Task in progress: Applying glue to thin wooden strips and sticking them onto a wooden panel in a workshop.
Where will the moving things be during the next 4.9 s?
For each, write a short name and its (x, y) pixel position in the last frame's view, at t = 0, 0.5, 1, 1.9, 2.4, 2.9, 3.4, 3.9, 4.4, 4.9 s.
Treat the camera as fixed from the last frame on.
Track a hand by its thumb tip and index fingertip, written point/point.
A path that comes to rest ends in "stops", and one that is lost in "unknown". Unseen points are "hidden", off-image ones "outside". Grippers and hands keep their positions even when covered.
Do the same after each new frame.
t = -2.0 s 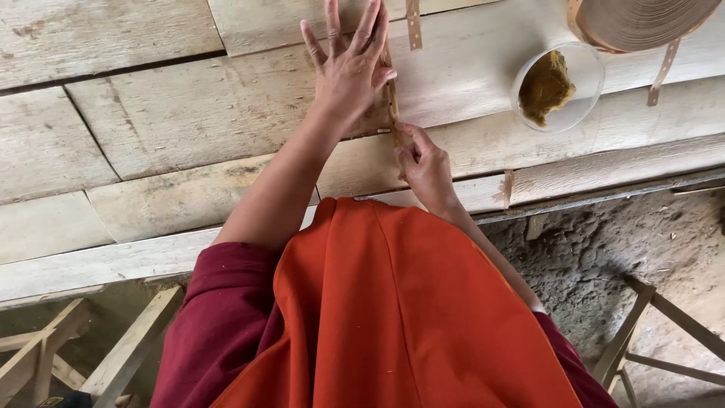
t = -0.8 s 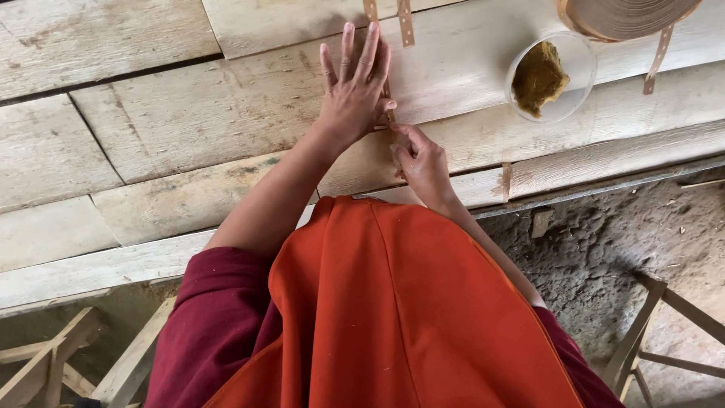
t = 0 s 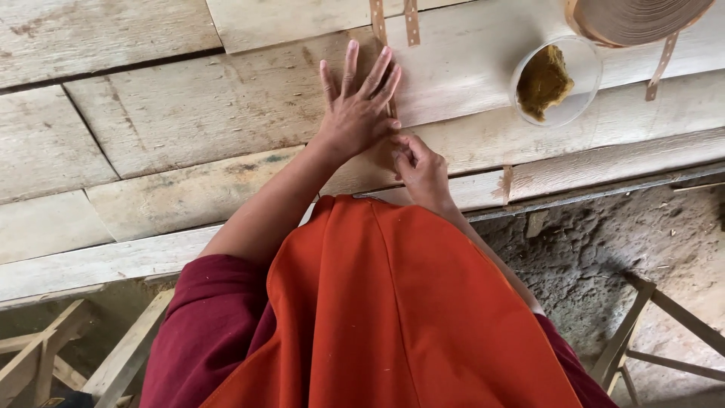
perforated brown strip: (389, 79) (390, 83) (392, 74) (397, 56) stops
perforated brown strip: hidden hidden hidden (422, 110) (423, 87) (423, 109) (422, 136) (436, 118) (451, 133) (541, 113)
left hand: (404, 125)/(396, 66) (408, 144)/(398, 64) (389, 120)/(402, 64) (411, 123)/(401, 47) (421, 134)/(401, 52) (415, 132)/(395, 52) (406, 141)/(408, 51) (422, 134)/(413, 44) (454, 133)/(459, 106) (515, 129)/(511, 140)
right hand: (395, 156)/(392, 141) (404, 150)/(411, 141) (376, 143)/(380, 139) (388, 22)/outside outside (401, 56)/outside (405, 106)/(431, 56) (405, 120)/(441, 79) (487, 117)/(509, 85) (624, 87)/(661, 53)

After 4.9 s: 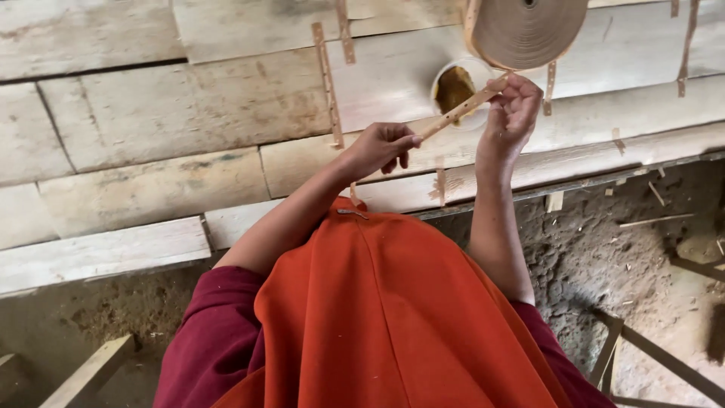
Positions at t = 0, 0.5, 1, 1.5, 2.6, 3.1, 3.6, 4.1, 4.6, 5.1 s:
perforated brown strip: (436, 127) (468, 84) (453, 90) (433, 129) (275, 148) (266, 136) (265, 133) (262, 133) (268, 129) (278, 135)
left hand: (417, 141)/(417, 152) (435, 108)/(430, 127) (435, 114)/(429, 132) (420, 166)/(429, 159) (246, 128)/(232, 91) (242, 104)/(242, 84) (274, 123)/(285, 91) (275, 126)/(286, 91) (292, 118)/(288, 87) (308, 129)/(294, 91)
right hand: (497, 107)/(513, 77) (522, 96)/(530, 67) (445, 136)/(431, 103) (457, 123)/(421, 126) (294, 139)/(286, 145) (285, 132)/(280, 138) (283, 128)/(279, 136) (282, 143)/(278, 151) (292, 170)/(290, 178) (297, 170)/(296, 182)

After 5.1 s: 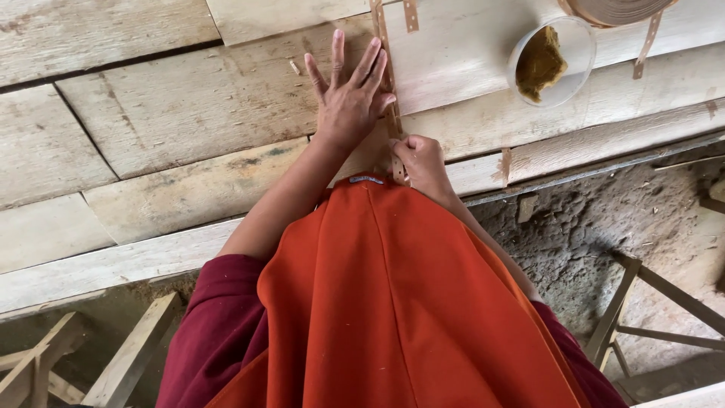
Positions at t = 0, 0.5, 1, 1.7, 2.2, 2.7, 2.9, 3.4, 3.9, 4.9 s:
clear plastic cup with yellow-brown glue sponge: (552, 61) (552, 61) (552, 61) (552, 61) (552, 61) (552, 61) (552, 61) (537, 48) (451, 120) (439, 187)
perforated brown strip: (392, 111) (392, 100) (390, 97) (391, 77) (390, 85) stops
perforated brown strip: hidden hidden hidden (469, 37) (484, 13) (478, 28) (471, 38) (473, 114) (448, 116) (446, 99)
left hand: (397, 95)/(384, 50) (404, 119)/(383, 51) (399, 132)/(383, 53) (408, 134)/(372, 45) (410, 131)/(377, 40) (406, 136)/(388, 40) (401, 139)/(391, 46) (408, 121)/(420, 98) (411, 125)/(408, 100) (406, 149)/(414, 160)
right hand: (391, 144)/(391, 157) (392, 144)/(393, 157) (392, 144)/(395, 159) (420, 60)/(463, 36) (370, 26)/outside (391, 110)/(430, 57) (391, 128)/(432, 73) (487, 86)/(518, 62) (432, 137)/(448, 130) (435, 143)/(417, 132)

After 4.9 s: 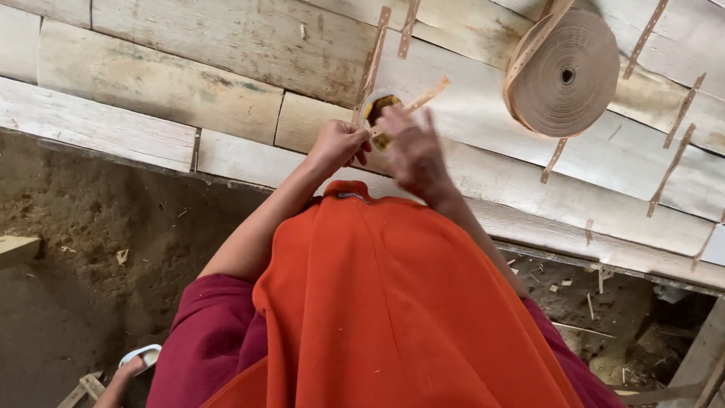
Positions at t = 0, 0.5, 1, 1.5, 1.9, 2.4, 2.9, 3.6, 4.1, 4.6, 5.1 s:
perforated brown strip: (410, 107) (366, 124) (431, 148) (387, 148) (384, 125) (391, 135) (342, 108) (307, 132) stops
left hand: (364, 138)/(368, 151) (357, 125)/(355, 145) (378, 153)/(368, 167) (367, 150)/(357, 158) (351, 122)/(359, 94) (363, 158)/(380, 114) (325, 90)/(329, 77) (313, 91)/(308, 91) (314, 88)/(308, 86) (316, 112)/(322, 94) (304, 106)/(325, 79)
right hand: (390, 142)/(378, 123) (387, 164)/(375, 117) (462, 113)/(447, 103) (403, 153)/(398, 160) (402, 137)/(404, 150) (396, 138)/(395, 150) (352, 136)/(351, 139) (301, 150)/(296, 159) (302, 148)/(296, 157) stops

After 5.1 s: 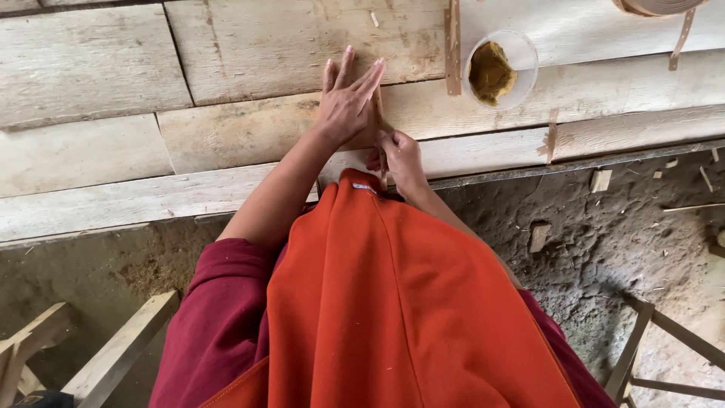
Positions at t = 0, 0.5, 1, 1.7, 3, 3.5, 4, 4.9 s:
short perforated brown strip: hidden hidden hidden hidden (413, 104) (414, 75) (417, 53) (416, 123)
left hand: (367, 95)/(382, 60) (387, 107)/(384, 72) (389, 116)/(386, 71) (390, 129)/(386, 90) (389, 161)/(382, 92) (399, 160)/(372, 90) (402, 164)/(374, 93) (390, 170)/(382, 93)
right hand: (380, 134)/(376, 146) (377, 141)/(374, 151) (378, 150)/(380, 165) (381, 148)/(389, 169) (410, 104)/(410, 113) (377, 90)/(414, 67) (378, 73)/(414, 43) (380, 153)/(413, 115)

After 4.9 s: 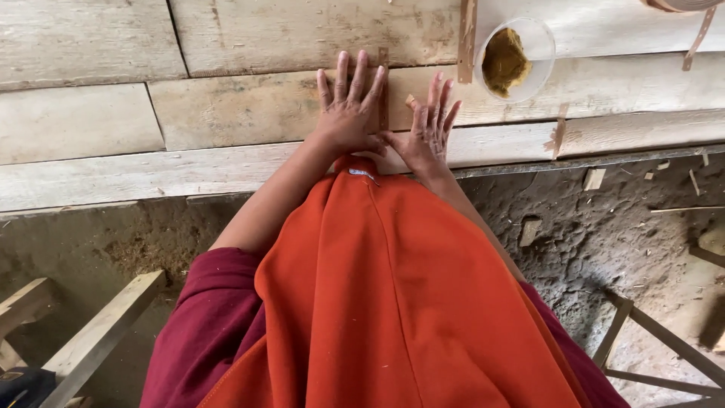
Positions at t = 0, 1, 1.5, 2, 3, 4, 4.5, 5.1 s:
short perforated brown strip: (412, 103) (380, 98) (353, 85) (337, 100) (346, 111) (353, 119) (353, 119) hidden
left hand: (382, 150)/(380, 67) (383, 101)/(373, 73) (326, 109)/(315, 73) (334, 116)/(308, 89) (344, 110)/(316, 95) (338, 122)/(315, 101) (332, 124)/(322, 104) (413, 117)/(418, 72)
right hand: (372, 132)/(409, 94) (370, 115)/(371, 97) (356, 90)/(359, 86) (346, 102)/(349, 102) (346, 114)/(364, 110) (366, 112)/(361, 93) (377, 116)/(373, 99) (446, 45)/(452, 37)

